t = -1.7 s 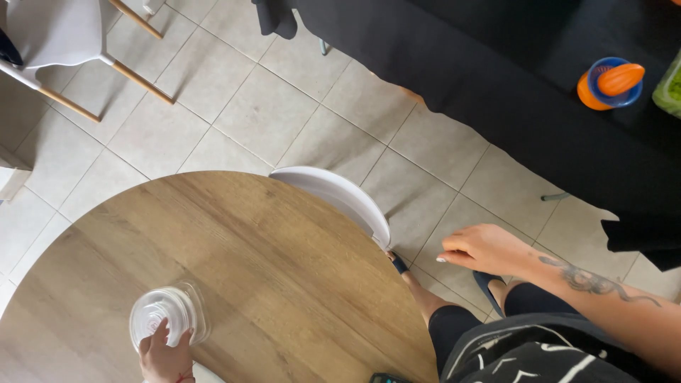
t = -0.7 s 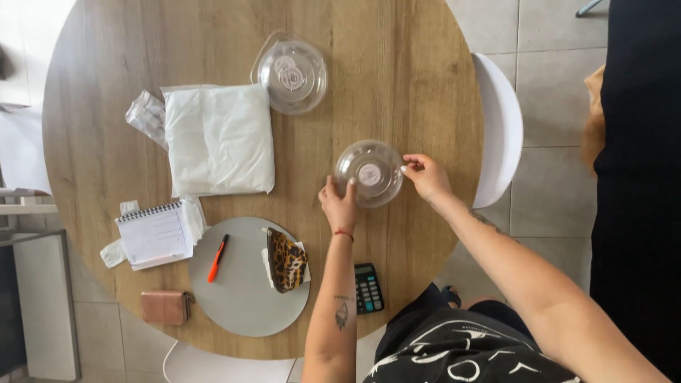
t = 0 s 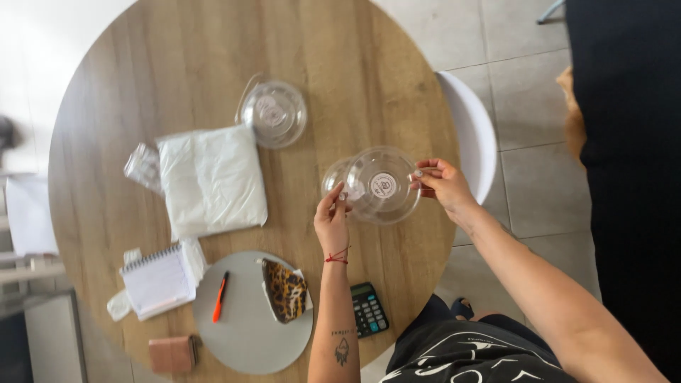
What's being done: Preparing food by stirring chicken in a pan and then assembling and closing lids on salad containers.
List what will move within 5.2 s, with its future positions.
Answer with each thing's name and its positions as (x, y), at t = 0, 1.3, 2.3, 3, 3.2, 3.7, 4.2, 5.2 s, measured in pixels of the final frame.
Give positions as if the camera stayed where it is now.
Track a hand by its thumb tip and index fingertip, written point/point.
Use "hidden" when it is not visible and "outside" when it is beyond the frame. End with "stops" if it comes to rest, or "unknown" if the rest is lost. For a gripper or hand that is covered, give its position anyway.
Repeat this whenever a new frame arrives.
clear round plastic lid with sticker: (383, 185) outside outside outside outside outside outside outside
left hand: (343, 196)/(341, 183) outside outside outside outside outside outside outside
right hand: (416, 173)/(420, 165) outside outside outside outside outside outside outside

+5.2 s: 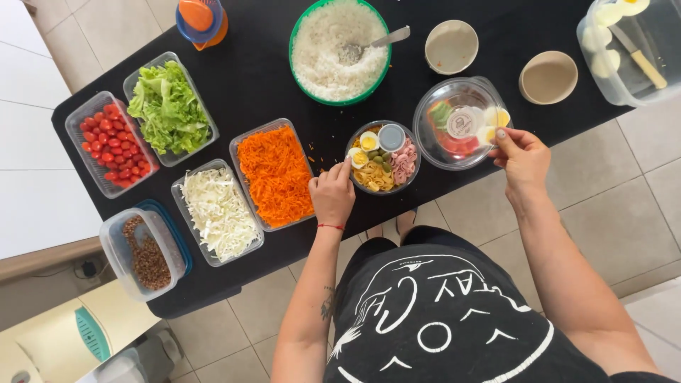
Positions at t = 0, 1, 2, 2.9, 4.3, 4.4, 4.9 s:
clear round plastic lid with sticker: (460, 123) (461, 136) (453, 136) (378, 162) (376, 157) stops
left hand: (344, 179)/(350, 158) (350, 155)/(331, 126) (291, 254)/(310, 257) (352, 186)/(341, 169) (340, 172)/(331, 167) (340, 172)/(332, 166) (335, 150)/(332, 142)
right hand: (499, 130)/(500, 129) (502, 145)/(503, 144) (492, 147)/(494, 147) (414, 157)/(418, 152) (404, 130)/(398, 126) (405, 129)/(399, 127) (397, 122)/(394, 122)

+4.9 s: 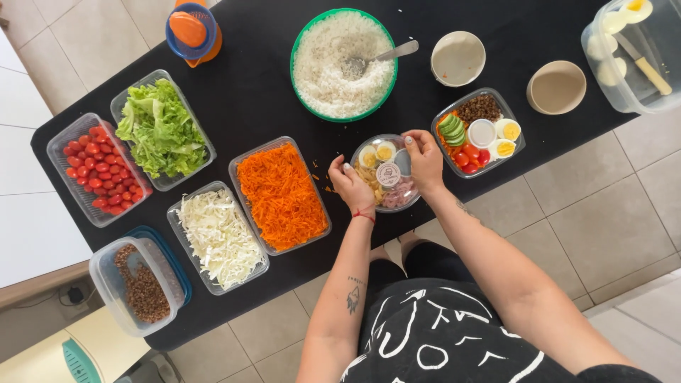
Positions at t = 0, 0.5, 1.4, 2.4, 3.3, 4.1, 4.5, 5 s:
clear round plastic lid with sticker: (387, 173) (385, 170) (385, 172) (386, 170) (385, 174) (385, 172) (384, 173) (393, 186)
left hand: (344, 167)/(340, 159) (349, 150)/(344, 146) (361, 138)/(351, 137) (366, 134)/(353, 135) (348, 172)/(330, 165) (374, 209)/(346, 199) (343, 197)/(334, 193) (346, 180)/(342, 173)
right hand: (409, 137)/(406, 137) (393, 129)/(399, 135) (388, 130)/(401, 137) (390, 129)/(403, 136) (421, 164)/(423, 163) (402, 204)/(416, 193) (415, 183)/(421, 169) (408, 188)/(418, 165)

